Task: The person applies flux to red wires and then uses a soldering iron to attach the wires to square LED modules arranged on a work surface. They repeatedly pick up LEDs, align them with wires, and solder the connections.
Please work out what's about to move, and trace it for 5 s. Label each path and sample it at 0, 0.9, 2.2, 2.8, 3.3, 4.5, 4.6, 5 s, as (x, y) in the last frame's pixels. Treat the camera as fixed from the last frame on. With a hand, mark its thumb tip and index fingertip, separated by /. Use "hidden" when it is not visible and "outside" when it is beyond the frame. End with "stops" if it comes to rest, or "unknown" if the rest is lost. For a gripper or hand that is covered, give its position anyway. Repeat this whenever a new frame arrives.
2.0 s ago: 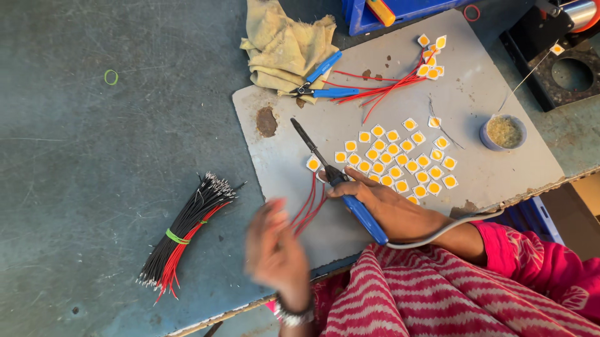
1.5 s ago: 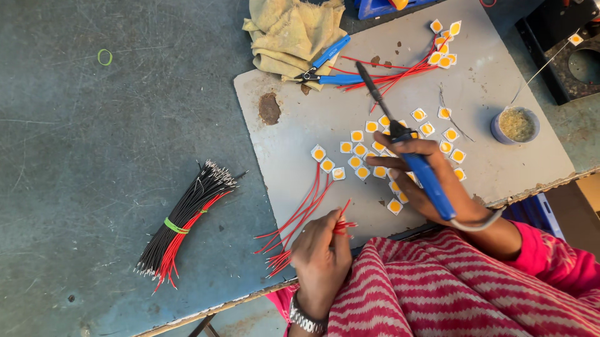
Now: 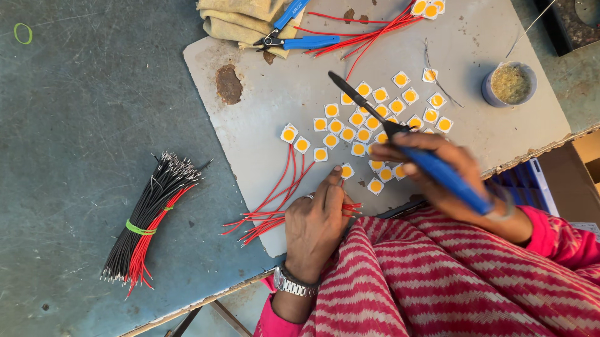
blue soldering iron: (417, 153) (460, 170) (417, 124) (365, 147) (362, 156) (416, 147) (454, 144) (466, 166)
small bunch of red wires: (289, 218) (292, 215) (289, 212) (270, 223) (281, 214) (289, 216) stops
square yellow LED module: (347, 171) (347, 171) (341, 163) (316, 155) stops
square yellow LED module: hidden hidden hidden (341, 162) (348, 166) (349, 172) stops
left hand: (343, 199)/(336, 197) (347, 197)/(338, 187) (343, 194)/(332, 190) (297, 193)/(290, 178) (319, 184)/(314, 177) (346, 203)/(336, 192) stops
right hand: (405, 167)/(398, 139) (433, 171)/(429, 167) (400, 141)/(395, 116) (362, 170)/(350, 144) (363, 178)/(345, 154) (404, 166)/(400, 130) (441, 158)/(437, 128) (440, 167)/(440, 163)

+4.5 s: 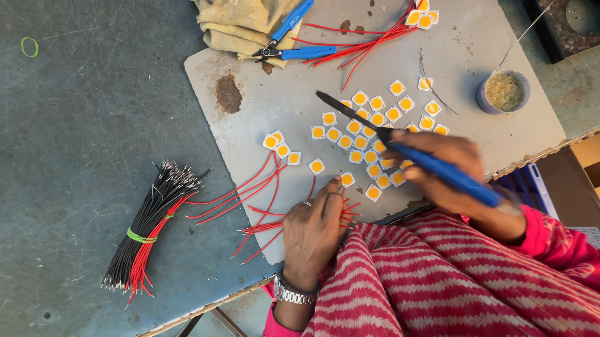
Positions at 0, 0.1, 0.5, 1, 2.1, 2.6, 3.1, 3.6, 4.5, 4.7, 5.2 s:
blue soldering iron: (412, 154) (449, 151) (462, 173) (453, 194) (456, 180) (468, 175) (463, 178) (463, 175) (394, 191) (357, 197) (401, 155)
small bunch of red wires: (289, 223) (289, 223) (288, 223) (289, 223) (291, 223) (292, 223) (290, 223) (272, 221) (263, 218) (220, 223) (301, 252)
square yellow LED module: (347, 179) (347, 179) (347, 179) (347, 179) (347, 179) (347, 179) (347, 179) (309, 161) (341, 185) stops
left hand: (344, 210)/(335, 199) (344, 209)/(334, 206) (344, 208)/(335, 203) (344, 208)/(336, 201) (348, 209)/(339, 203) (348, 210)/(339, 201) (347, 208)/(340, 200) (306, 186)/(297, 176) (292, 190)/(291, 180) (205, 259)/(230, 218) (338, 231)/(334, 217)
right hand: (401, 173)/(396, 137) (438, 165)/(433, 135) (437, 174)/(436, 169) (417, 192)/(417, 190) (422, 183)/(422, 181) (436, 176)/(435, 172) (429, 181)/(429, 178) (431, 178)/(432, 175) (379, 210)/(376, 195) (359, 209)/(345, 198) (387, 177)/(388, 156)

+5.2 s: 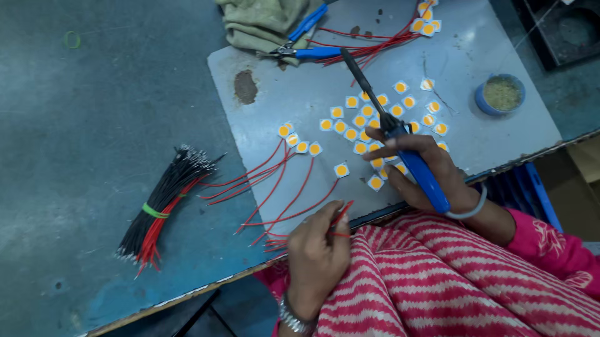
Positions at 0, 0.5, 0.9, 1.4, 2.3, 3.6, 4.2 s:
blue soldering iron: (403, 148) (390, 176) (392, 181) (494, 194) (482, 207) (566, 132) (574, 126)
small bunch of red wires: (305, 236) (314, 229) (312, 227) (313, 227) (314, 225) (292, 237) (302, 229)
square yellow LED module: (376, 183) (371, 187) (369, 192) (371, 192) (371, 192) (332, 199) (335, 178)
left hand: (341, 217)/(337, 204) (360, 218)/(357, 209) (359, 217)/(356, 211) (365, 224)/(359, 214) (369, 221)/(361, 213) (324, 220)/(321, 218) (329, 207)/(324, 200)
right hand: (390, 170)/(391, 147) (379, 193)/(378, 181) (382, 197)/(383, 181) (484, 190)/(481, 184) (448, 203)/(453, 201) (539, 125)/(534, 127) (584, 120)/(565, 122)

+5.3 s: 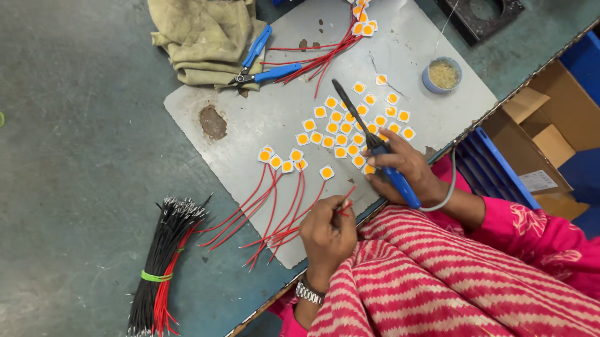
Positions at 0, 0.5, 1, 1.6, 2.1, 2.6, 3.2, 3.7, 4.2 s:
blue soldering iron: (382, 157) (383, 165) (402, 159) (471, 154) (460, 156) (466, 154) (439, 138) (383, 156) (377, 160)
small bunch of red wires: (307, 225) (315, 222) (313, 219) (314, 219) (315, 218) (313, 217) (300, 226) (299, 233) (315, 224)
square yellow LED module: (369, 169) (366, 179) (366, 180) (366, 180) (366, 180) (366, 180) (327, 170) stops
square yellow LED module: hidden hidden hidden hidden hidden hidden hidden (357, 161) (361, 178)
left hand: (345, 203)/(341, 197) (358, 200)/(355, 194) (363, 203)/(358, 198) (364, 200)/(358, 193) (363, 200)/(358, 194) (367, 203)/(359, 192) (334, 192)/(324, 190) (322, 199)/(317, 191) (354, 204)/(350, 197)
right hand: (367, 176)/(374, 160) (372, 184)/(376, 172) (391, 173)/(389, 154) (453, 161)/(444, 156) (441, 163)/(432, 159) (446, 161)/(436, 157) (437, 149)/(420, 129) (375, 170)/(372, 160) (368, 179)/(370, 163)

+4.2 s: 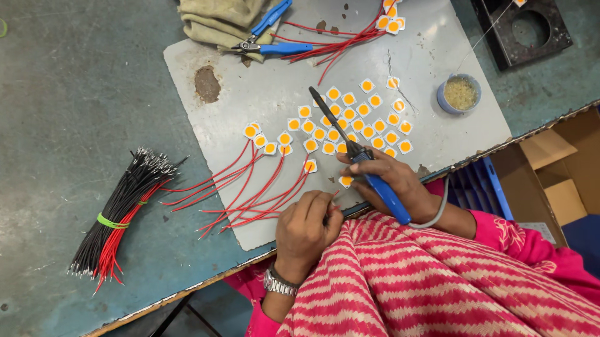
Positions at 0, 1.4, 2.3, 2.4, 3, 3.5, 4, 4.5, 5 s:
blue soldering iron: (366, 166) (456, 192) (458, 189) (457, 189) (453, 188) (405, 150) (371, 158) (359, 158) (359, 160)
small bunch of red wires: (286, 213) (291, 215) (292, 214) (291, 214) (292, 213) (268, 203) (277, 195) hidden hidden
square yellow LED module: (310, 166) (310, 166) (310, 166) (310, 166) (310, 166) (285, 148) stops
square yellow LED module: (346, 180) (349, 184) (349, 184) (349, 184) (349, 184) (306, 173) stops
square yellow LED module: hidden (367, 168) (367, 168) (367, 168) (367, 168) (367, 168) (348, 176) (345, 172) (343, 175)
left hand: (332, 204)/(329, 196) (344, 206)/(333, 206) (344, 205)/(333, 204) (345, 205)/(333, 204) (344, 204)/(334, 202) (301, 184)/(294, 172) (323, 199)/(312, 178) (327, 195)/(324, 189) (336, 191)/(332, 186)
right hand: (353, 183)/(357, 167) (436, 193)/(432, 187) (433, 189)/(430, 186) (431, 189)/(428, 186) (434, 190)/(428, 184) (397, 161)/(390, 142) (355, 182)/(359, 159) (346, 180)/(347, 158) (348, 182)/(346, 163)

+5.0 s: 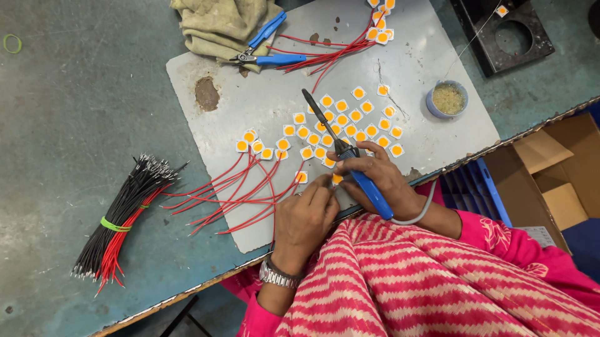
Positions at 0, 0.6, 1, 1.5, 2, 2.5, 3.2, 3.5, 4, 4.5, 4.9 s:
blue soldering iron: (352, 164) (454, 171) (430, 176) (427, 188) (437, 181) (457, 149) (466, 159) (452, 161) (341, 147) (354, 167) (390, 159)
square yellow LED module: (337, 179) (338, 178) (338, 178) (338, 178) (338, 178) (301, 178) stops
square yellow LED module: hidden (329, 161) (329, 161) (329, 161) (329, 161) (329, 161) (329, 161) (329, 161) (329, 160) (339, 181) (340, 180)
left hand: (331, 194)/(327, 190) (333, 193)/(326, 196) (333, 194)/(326, 195) (335, 193)/(327, 193) (335, 194)/(329, 192) (300, 199)/(294, 197) (296, 195)/(287, 189) (312, 191)/(307, 187) (287, 188)/(287, 181) (332, 200)/(328, 196) (331, 196)/(332, 184)
right hand: (343, 185)/(340, 167) (436, 167)/(432, 158) (413, 175)/(411, 171) (405, 188)/(404, 182) (411, 179)/(410, 174) (463, 150)/(459, 149) (461, 153)/(456, 148) (445, 159)/(440, 146) (329, 172)/(330, 145) (347, 186)/(344, 166) (379, 170)/(381, 146)

